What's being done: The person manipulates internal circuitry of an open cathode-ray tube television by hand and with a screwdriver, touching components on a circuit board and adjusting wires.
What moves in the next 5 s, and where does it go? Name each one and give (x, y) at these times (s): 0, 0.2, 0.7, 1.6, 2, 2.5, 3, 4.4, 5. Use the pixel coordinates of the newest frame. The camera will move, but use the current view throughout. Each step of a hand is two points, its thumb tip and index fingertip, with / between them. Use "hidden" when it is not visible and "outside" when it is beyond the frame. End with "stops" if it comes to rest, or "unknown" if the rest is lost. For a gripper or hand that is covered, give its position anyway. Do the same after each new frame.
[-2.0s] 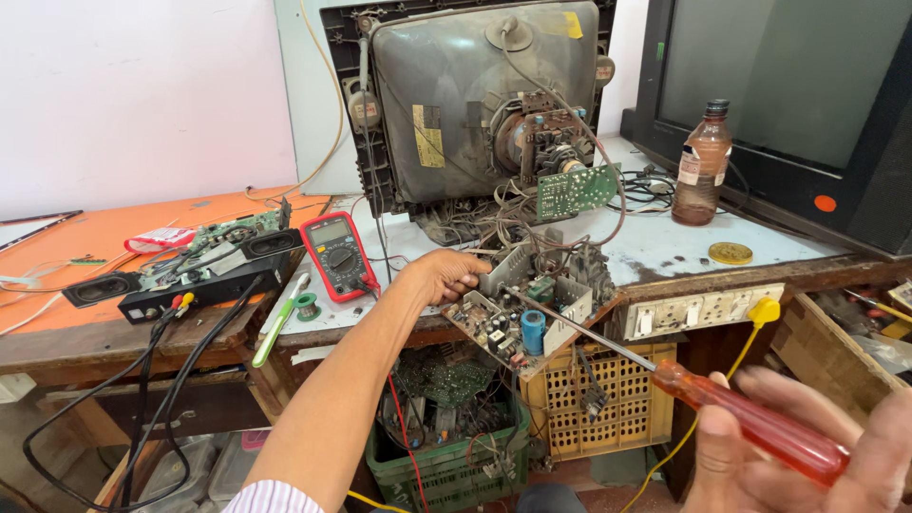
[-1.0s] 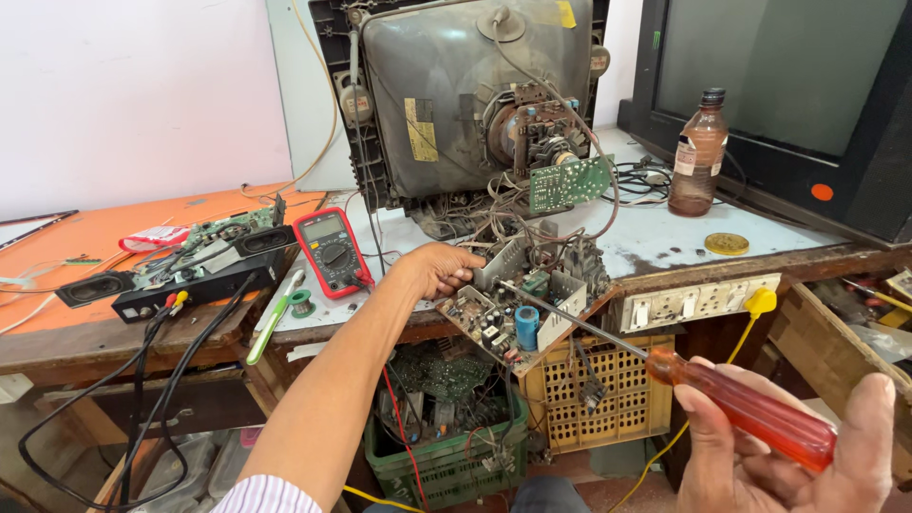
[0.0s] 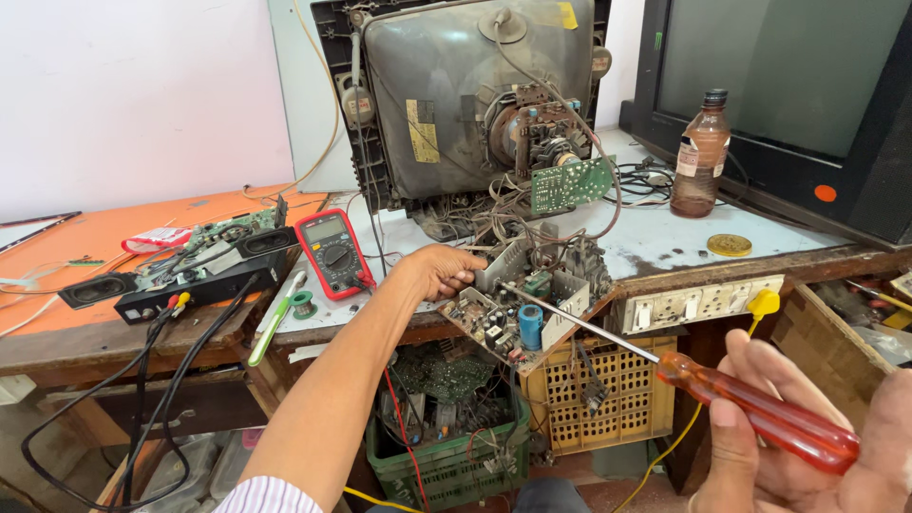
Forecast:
red-handled screwdriver: (681, 372) (681, 374) (683, 379) (686, 379) (680, 381) (677, 380) (677, 380) (702, 425) (734, 323)
left hand: (486, 266)/(475, 269) (485, 266)/(475, 270) (484, 265)/(475, 271) (485, 264)/(475, 270) (484, 265)/(476, 269) (486, 268)/(472, 268) (483, 266)/(473, 267) (480, 262)/(470, 266) (448, 248)/(449, 250)
right hand: (732, 397)/(842, 378) (732, 397)/(873, 382) (738, 394)/(900, 384) (734, 396)/(859, 383) (738, 410)/(813, 385) (728, 402)/(843, 402) (721, 407)/(877, 411) (781, 411)/(783, 386) (750, 346)/(799, 351)

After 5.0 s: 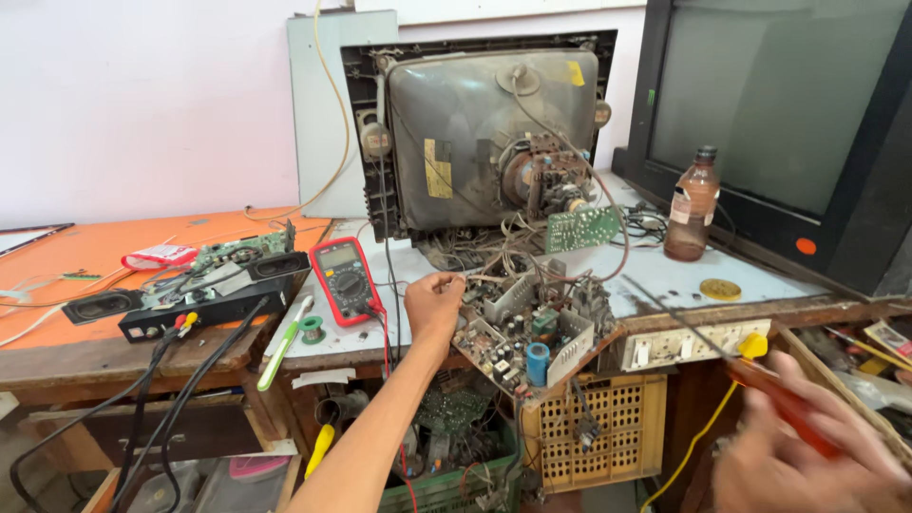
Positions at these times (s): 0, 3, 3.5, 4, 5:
red-handled screwdriver: (741, 369) hidden hidden (626, 294) (626, 294)
left hand: (462, 279)/(462, 282) (498, 324)/(487, 316) (501, 325)/(491, 316) (490, 322)/(491, 311) (496, 308)/(499, 273)

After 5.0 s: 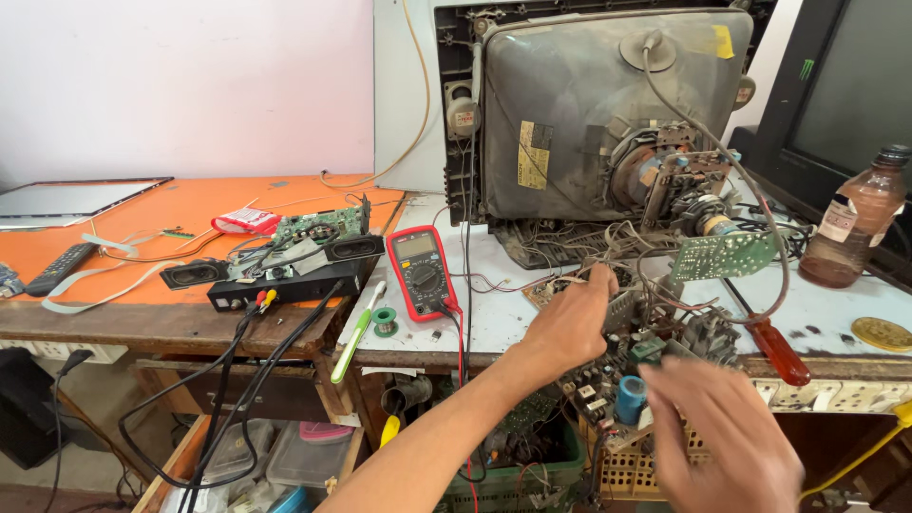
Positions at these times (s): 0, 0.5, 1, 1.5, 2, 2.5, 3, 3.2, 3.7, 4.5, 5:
left hand: (593, 331)/(602, 290) (587, 326)/(596, 293) (579, 332)/(588, 293) (585, 325)/(587, 298) (582, 330)/(587, 304) (578, 330)/(587, 306) (576, 329)/(585, 313) (576, 329)/(585, 311) (579, 333)/(579, 309) (577, 336)/(577, 320) (579, 339)/(579, 324)
right hand: (657, 391)/(650, 371) (626, 320)/(616, 304) (611, 328)/(610, 321) (606, 326)/(615, 322) (606, 324)/(611, 320) (605, 322)/(603, 320) (606, 327)/(604, 326) (605, 326)/(602, 324) (606, 328)/(603, 317) stops

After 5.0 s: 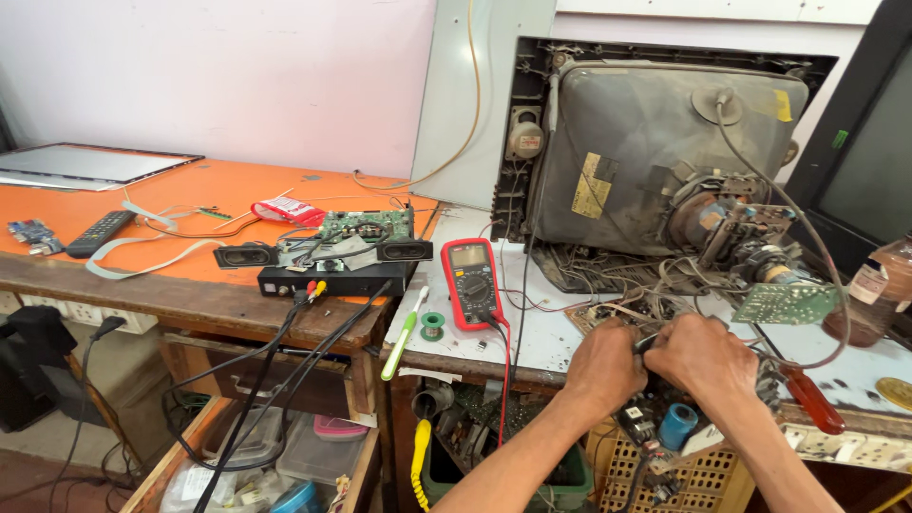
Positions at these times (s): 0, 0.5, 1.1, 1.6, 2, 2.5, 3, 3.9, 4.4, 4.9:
small metal screw: hidden hidden hidden hidden hidden hidden (621, 424) (649, 410) (651, 415) (659, 440)
left hand: (632, 368)/(632, 353) (563, 349)/(567, 332) (348, 304)/(350, 293) (337, 312)/(342, 297) (329, 312)/(333, 312) (387, 329)/(393, 309) (610, 426)/(603, 409) (639, 412)/(632, 396) (643, 422)/(635, 407) (650, 442)/(640, 422)
right hand: (660, 359)/(660, 348) (629, 341)/(632, 338) (548, 330)/(543, 328) (571, 336)/(563, 331) (576, 323)/(573, 322) (677, 367)/(674, 357) (638, 430)/(634, 419) (661, 425)/(661, 411) (666, 431)/(670, 416) (675, 453)/(674, 438)

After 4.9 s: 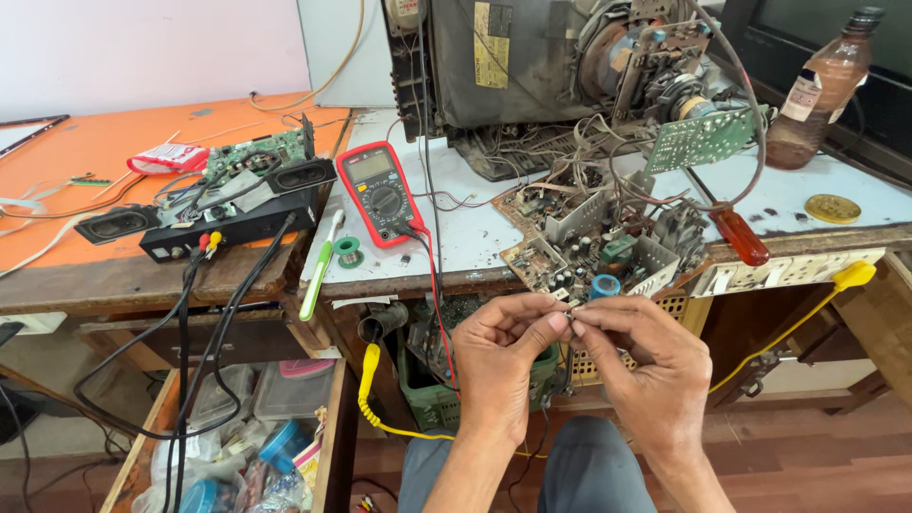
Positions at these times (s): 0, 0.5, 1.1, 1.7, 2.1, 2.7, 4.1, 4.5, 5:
small metal screw: (569, 316) (574, 316) (580, 310) (575, 311) (574, 304) (578, 302) (572, 280) (585, 272) hidden
left hand: (562, 319)/(552, 302) (566, 320)/(554, 302) (571, 315)/(566, 302) (566, 316)/(563, 307) (569, 315)/(565, 305) (571, 313)/(575, 296) (564, 291)/(565, 276) (578, 280)/(583, 267) (550, 209)/(552, 204)
right hand: (584, 326)/(581, 312) (580, 318)/(584, 306) (588, 308)/(588, 325) (582, 318)/(580, 315) (588, 319)/(586, 297) (596, 309)/(592, 289) (584, 302)/(582, 278) (604, 295)/(600, 272) (636, 246)/(626, 230)

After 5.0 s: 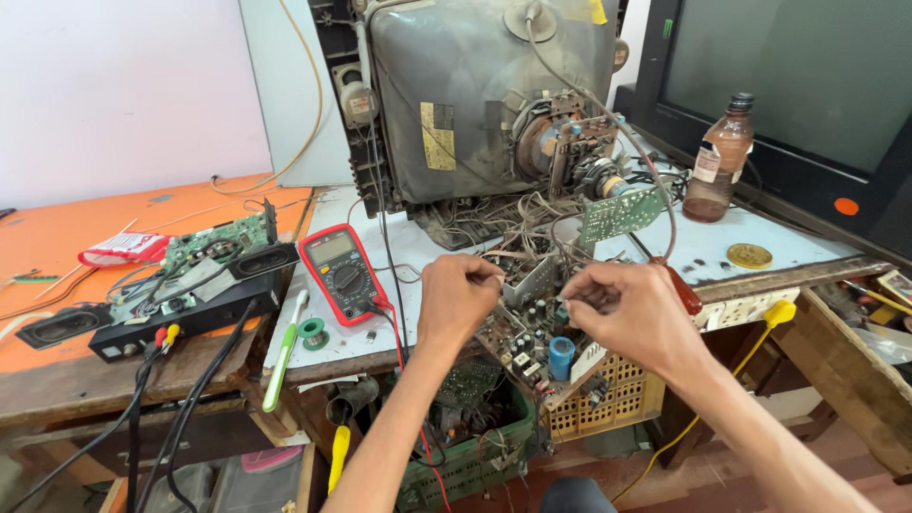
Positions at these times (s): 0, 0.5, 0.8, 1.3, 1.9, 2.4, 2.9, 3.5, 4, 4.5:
left hand: (496, 277)/(499, 272) (516, 280)/(522, 271) (507, 294)/(511, 285) (512, 288)/(514, 283) (510, 286)/(512, 281) (508, 285)/(512, 281) (503, 284)/(506, 281) stops
right hand: (574, 308)/(564, 294) (563, 282)/(552, 273) (558, 288)/(549, 280) (547, 293)/(536, 288) (538, 285)/(533, 265) (535, 280)/(531, 261) (529, 287)/(532, 261) (528, 284)/(531, 262) stops

